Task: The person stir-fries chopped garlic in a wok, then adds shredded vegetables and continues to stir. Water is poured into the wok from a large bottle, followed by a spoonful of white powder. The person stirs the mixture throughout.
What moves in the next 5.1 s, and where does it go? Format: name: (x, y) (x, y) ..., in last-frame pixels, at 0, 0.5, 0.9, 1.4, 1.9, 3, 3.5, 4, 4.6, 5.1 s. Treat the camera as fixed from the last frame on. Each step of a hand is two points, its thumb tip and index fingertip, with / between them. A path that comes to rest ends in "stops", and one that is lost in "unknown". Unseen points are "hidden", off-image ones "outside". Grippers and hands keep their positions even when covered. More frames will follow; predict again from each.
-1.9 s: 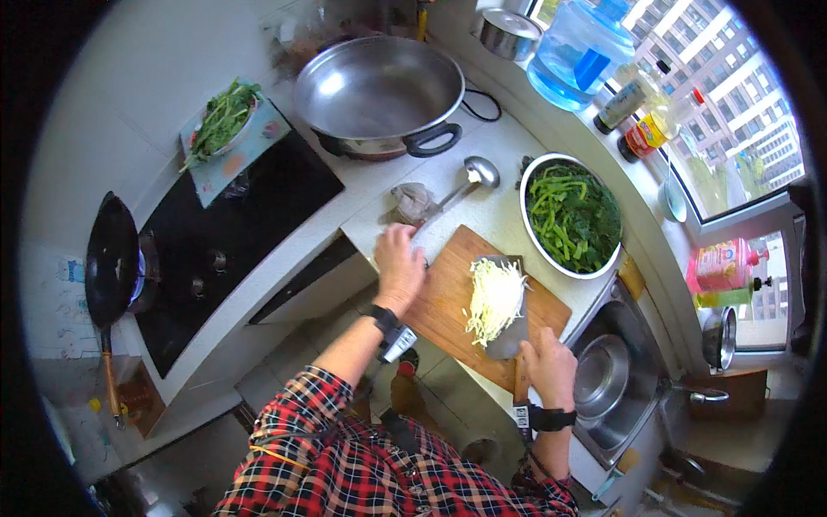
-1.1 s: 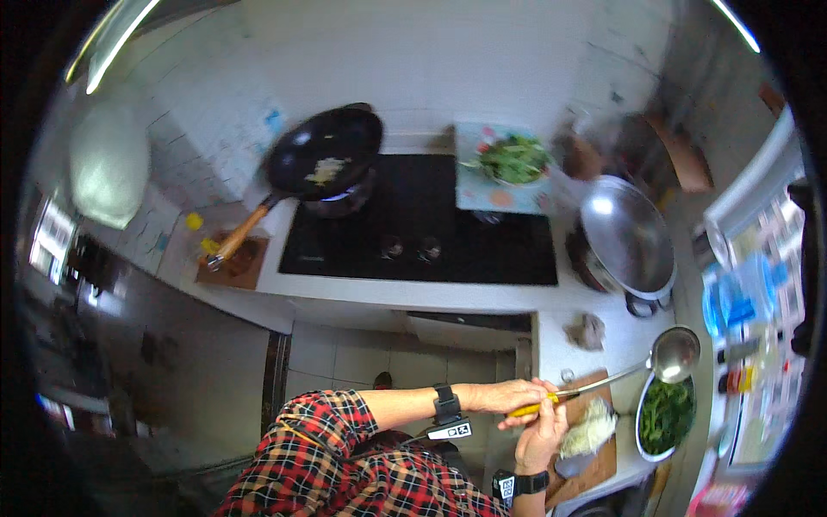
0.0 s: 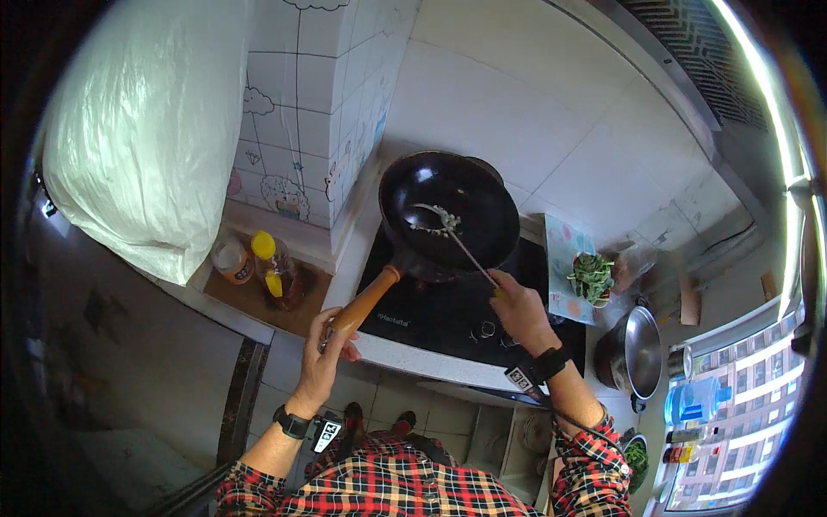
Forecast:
steel ladle with yellow handle: (465, 251) (478, 229) (485, 246) (470, 252) (474, 255) (481, 232) (497, 235) (476, 225) (493, 269) (486, 254)
right hand: (493, 300)/(492, 271) (498, 270)/(497, 248) (515, 297)/(513, 274) (500, 300)/(499, 278) (510, 307)/(505, 282) (508, 276)/(505, 254) (514, 280)/(513, 261) (497, 268)/(494, 246) (526, 322)/(522, 296) (508, 306)/(511, 281)

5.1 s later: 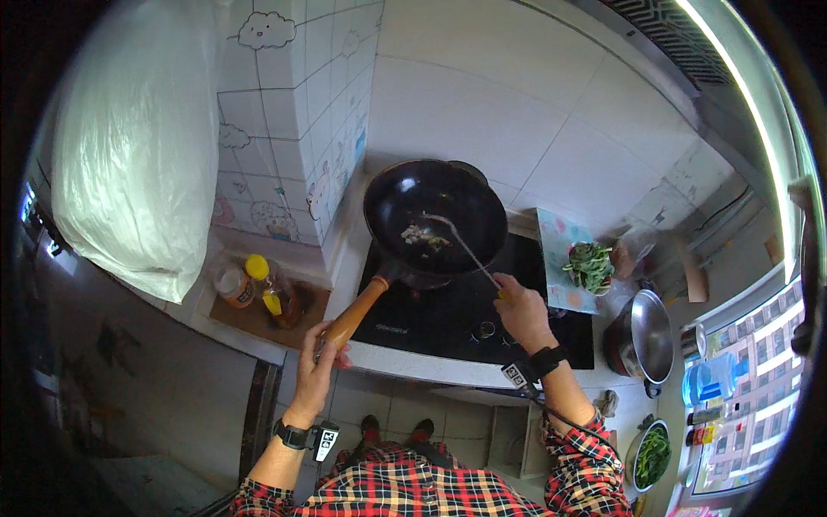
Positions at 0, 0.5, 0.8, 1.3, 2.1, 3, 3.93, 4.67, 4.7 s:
steel ladle with yellow handle: (469, 252) (469, 277) (465, 265) (430, 261) (394, 219) stops
cleaver with wooden handle: hidden hidden (599, 493) (599, 493) (599, 493) (583, 491) (606, 396) (506, 221) (510, 219)
pile of pale shredded vegetables: hidden (609, 471) (609, 471) (609, 471) (609, 471) (610, 473) (609, 362) (426, 197) (426, 197)
black wok with wooden handle: (434, 218) (435, 218) (437, 218) (434, 219) (418, 202) stops
left hand: (330, 341)/(333, 324) (330, 342)/(333, 324) (330, 343)/(331, 323) (326, 341)/(327, 320) (381, 369)/(375, 347) (601, 484)/(612, 459) (619, 375)/(620, 344) (454, 176)/(447, 167) (459, 174)/(454, 165)
right hand: (499, 301)/(498, 276) (504, 327)/(500, 302) (497, 319)/(493, 294) (435, 314)/(441, 289) (577, 479)/(589, 473) (566, 516)/(576, 510) (596, 430)/(603, 419) (504, 276)/(513, 263) (505, 275)/(513, 263)

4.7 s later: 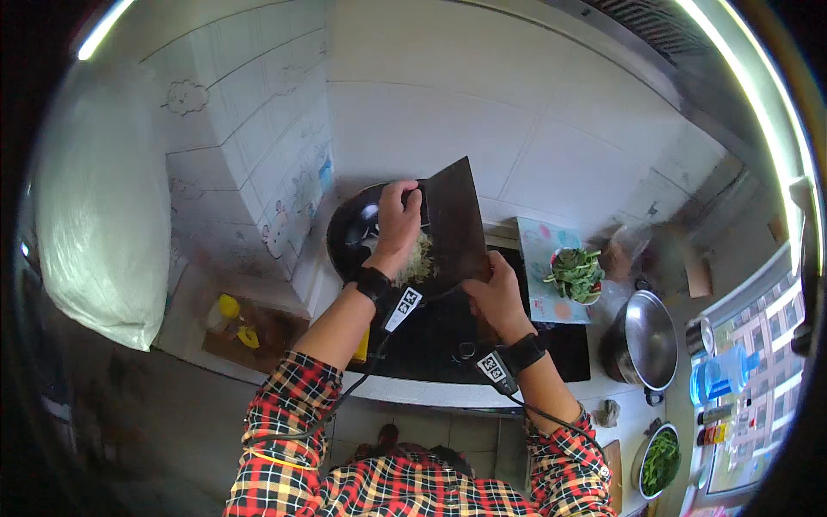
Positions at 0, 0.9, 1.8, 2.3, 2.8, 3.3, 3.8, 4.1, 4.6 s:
cleaver with wooden handle: (457, 230) (587, 456) (558, 456) (582, 465) (572, 430) (548, 296) (466, 193) (487, 202) (578, 389)
left hand: (415, 190)/(411, 182) (554, 385)/(561, 382) (550, 403)/(566, 401) (560, 420)/(578, 414) (563, 413)/(582, 402) (518, 285)/(532, 268) (396, 182)/(396, 183) (439, 206)/(441, 203) (427, 275)/(430, 275)
right hand: (465, 285)/(474, 271) (557, 488)/(566, 487) (546, 497)/(553, 493) (551, 491)/(557, 490) (531, 453)/(538, 449) (515, 353)/(519, 343) (455, 258)/(460, 250) (455, 259)/(458, 247) (547, 415)/(552, 413)

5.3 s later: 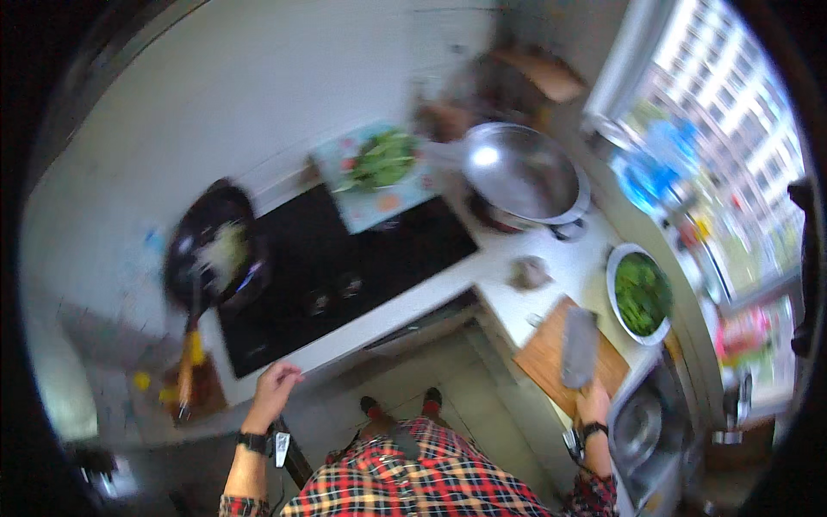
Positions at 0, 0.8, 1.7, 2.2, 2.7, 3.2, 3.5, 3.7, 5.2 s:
steel ladle with yellow handle: (195, 314) (181, 313) (213, 262) (224, 286) (237, 238) (228, 226) (224, 257) (227, 296) (230, 298)
cleaver with wooden handle: (579, 349) (403, 446) hidden hidden hidden hidden hidden hidden hidden
left hand: (294, 376)/(298, 373) (195, 404)/(208, 392) (206, 400)/(202, 376) (203, 401)/(203, 379) stops
right hand: (581, 393)/(590, 384) (210, 353)/(204, 328) (267, 282)/(247, 263) (282, 309)/(268, 284) (283, 261)/(271, 239) (273, 248)/(260, 227) (273, 274)/(266, 252) (295, 320)/(278, 292) (292, 318)/(275, 291)

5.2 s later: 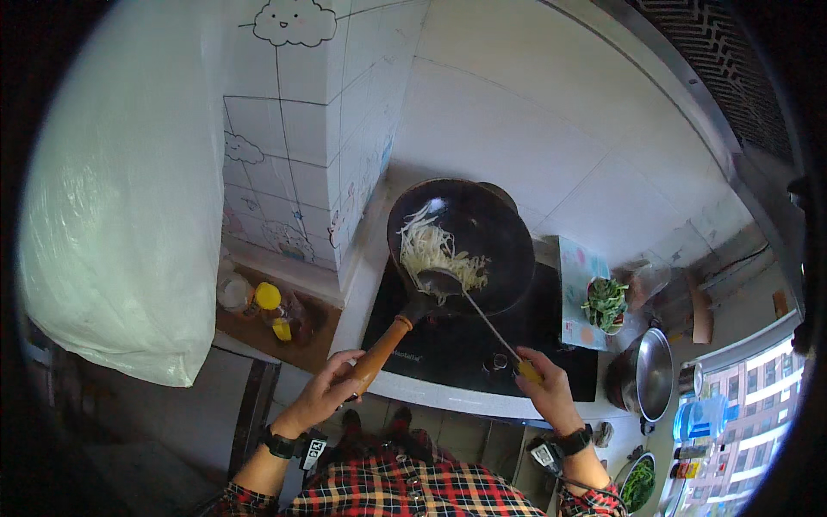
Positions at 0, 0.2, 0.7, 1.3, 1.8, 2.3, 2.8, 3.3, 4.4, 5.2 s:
steel ladle with yellow handle: (483, 319) (498, 271) (495, 276) (513, 270) (517, 262) (483, 315) (480, 239) (501, 261) (524, 265) (512, 305)
right hand: (521, 377)/(523, 347) (519, 331)/(522, 302) (544, 323)/(528, 297) (566, 319)/(550, 295) (543, 318)/(545, 293) (519, 376)/(523, 348) (501, 281)/(503, 258) (550, 317)/(535, 291) (537, 318)/(543, 295) (555, 372)/(556, 341)

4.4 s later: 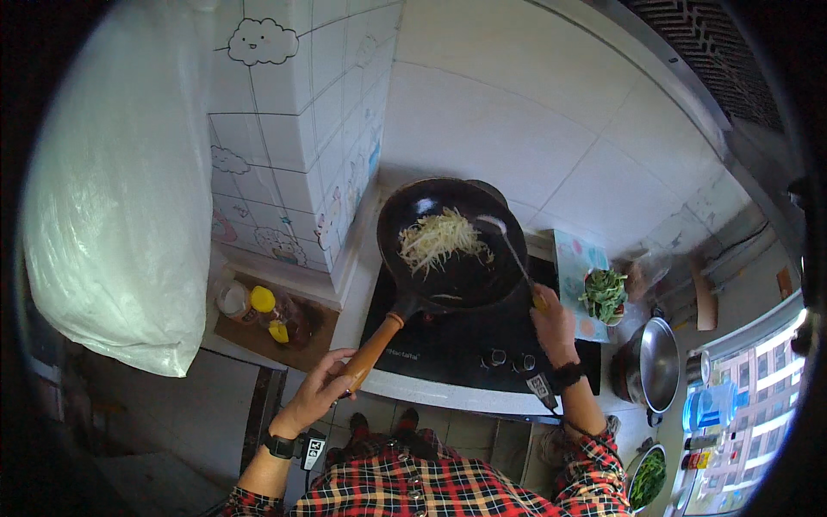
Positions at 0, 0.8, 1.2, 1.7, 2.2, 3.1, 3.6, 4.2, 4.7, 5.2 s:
steel ladle with yellow handle: (517, 260) (504, 300) (504, 265) (475, 279) (480, 257) (512, 277) (495, 250) (512, 249) (491, 312) (486, 262)
right hand: (533, 313)/(537, 289) (552, 366)/(552, 334) (529, 316)/(532, 292) (532, 319)/(513, 298) (530, 300)/(512, 276) (535, 332)/(539, 308) (514, 295)/(520, 273) (525, 301)/(532, 279) (536, 365)/(532, 339) (509, 301)/(513, 279)

